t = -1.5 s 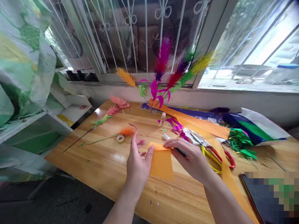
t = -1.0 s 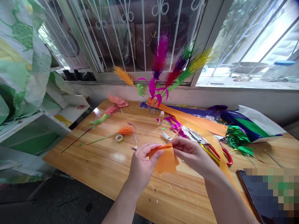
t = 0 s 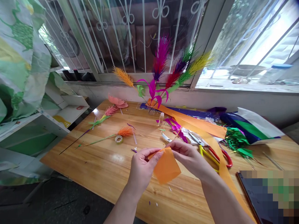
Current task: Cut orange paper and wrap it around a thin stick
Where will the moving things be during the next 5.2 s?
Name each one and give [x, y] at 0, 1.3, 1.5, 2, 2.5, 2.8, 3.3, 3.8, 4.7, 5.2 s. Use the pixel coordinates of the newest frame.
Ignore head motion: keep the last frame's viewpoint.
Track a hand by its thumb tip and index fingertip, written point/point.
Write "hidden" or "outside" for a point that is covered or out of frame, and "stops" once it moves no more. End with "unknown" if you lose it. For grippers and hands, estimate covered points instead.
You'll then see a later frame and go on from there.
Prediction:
folded orange paper: [166, 165] [166, 165] [164, 166] [160, 161] [162, 159] [163, 160] [162, 158] [156, 159] [153, 158] [152, 159]
left hand: [161, 154]/[161, 151] [155, 151]/[158, 149] [156, 151]/[157, 149] [155, 150]/[159, 150] [162, 165]/[160, 163] [162, 168]/[161, 167] [154, 154]/[157, 155] [155, 156]/[153, 153] [152, 156]/[150, 145] [150, 160]/[148, 149]
right hand: [169, 151]/[166, 152] [167, 147]/[168, 149] [164, 148]/[164, 152] [163, 147]/[165, 150] [164, 144]/[165, 149] [165, 146]/[164, 149] [163, 143]/[164, 148] [161, 147]/[162, 152] [202, 157]/[205, 150] [209, 157]/[214, 158]

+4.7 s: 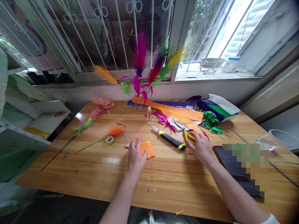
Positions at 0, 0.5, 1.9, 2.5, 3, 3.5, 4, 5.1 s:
folded orange paper: [147, 150] [146, 151] [146, 150] [136, 131] [138, 126] [137, 125] [137, 126] [139, 129]
scissors with red and yellow handles: [186, 132] [188, 133] [161, 144] [162, 161] [156, 157] [156, 154] [159, 148] [167, 147]
left hand: [145, 149]/[142, 139] [144, 153]/[141, 143] [142, 148]/[145, 146] [130, 131]/[133, 130] [130, 127]/[133, 126] [129, 127]/[132, 125] [131, 128]/[132, 125] [140, 131]/[137, 126]
right hand: [187, 140]/[189, 134] [193, 139]/[196, 139] [150, 149]/[159, 148] [172, 172]/[156, 188] [180, 165]/[147, 185] [164, 157]/[149, 180] [176, 154]/[152, 171] [175, 149]/[168, 171]

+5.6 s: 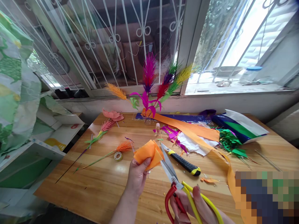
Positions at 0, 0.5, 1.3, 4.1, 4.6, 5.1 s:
folded orange paper: [149, 155] [148, 156] [153, 158] [159, 163] stops
scissors with red and yellow handles: [177, 184] [177, 187] [181, 188] [185, 185] [185, 183] hidden
left hand: [150, 158]/[148, 151] [148, 159]/[145, 152] [148, 157]/[149, 152] [156, 161]/[158, 157] [157, 161]/[159, 159] [155, 161]/[156, 158]
right hand: [196, 187]/[178, 213] [198, 191]/[181, 218] [204, 192]/[179, 217] [204, 193]/[187, 220] [210, 190]/[184, 217] unknown

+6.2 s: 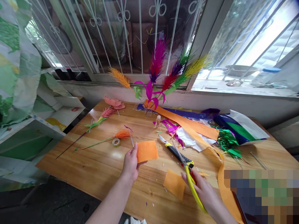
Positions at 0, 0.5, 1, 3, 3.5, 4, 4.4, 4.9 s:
folded orange paper: [147, 151] [146, 143] [145, 140] [152, 141] [154, 141] [154, 141] stops
scissors with red and yellow handles: [186, 168] [178, 177] [168, 189] [178, 173] [180, 173] [181, 173] [181, 176] [181, 178]
left hand: [139, 145]/[141, 146] [140, 143]/[142, 142] [139, 141]/[141, 139] [150, 142]/[149, 137] [152, 142]/[151, 138] [151, 142]/[151, 137] [151, 143]/[150, 139] [150, 145]/[149, 141]

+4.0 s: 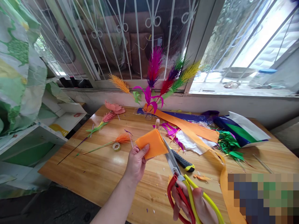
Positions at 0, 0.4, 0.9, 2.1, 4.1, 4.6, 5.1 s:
folded orange paper: [151, 144] [150, 145] [151, 147] [156, 152] [167, 158] [167, 155] [162, 153]
scissors with red and yellow handles: [179, 177] [179, 179] [179, 182] [181, 182] hidden [190, 175] [189, 172]
left hand: [149, 146]/[149, 141] [148, 147]/[147, 143] [148, 149]/[147, 144] [153, 154]/[153, 148] [165, 158]/[165, 150] [163, 156]/[164, 150] [160, 155]/[159, 147]
right hand: [176, 190]/[166, 186] [206, 195]/[176, 206] [192, 193]/[170, 199] [217, 195]/[176, 208] unknown

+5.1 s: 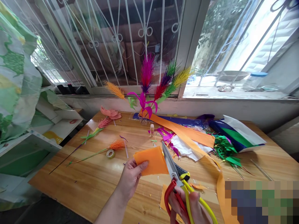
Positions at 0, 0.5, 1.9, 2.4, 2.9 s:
folded orange paper: [151, 161] [143, 158] [138, 155] [139, 156] [145, 166]
scissors with red and yellow handles: [178, 181] [176, 168] hidden hidden [186, 179]
left hand: [148, 163]/[149, 155] [140, 161]/[144, 154] [134, 158]/[137, 150] [134, 160]/[137, 150] [141, 166]/[145, 158]
right hand: [194, 193]/[176, 216] [174, 176]/[174, 191] unknown

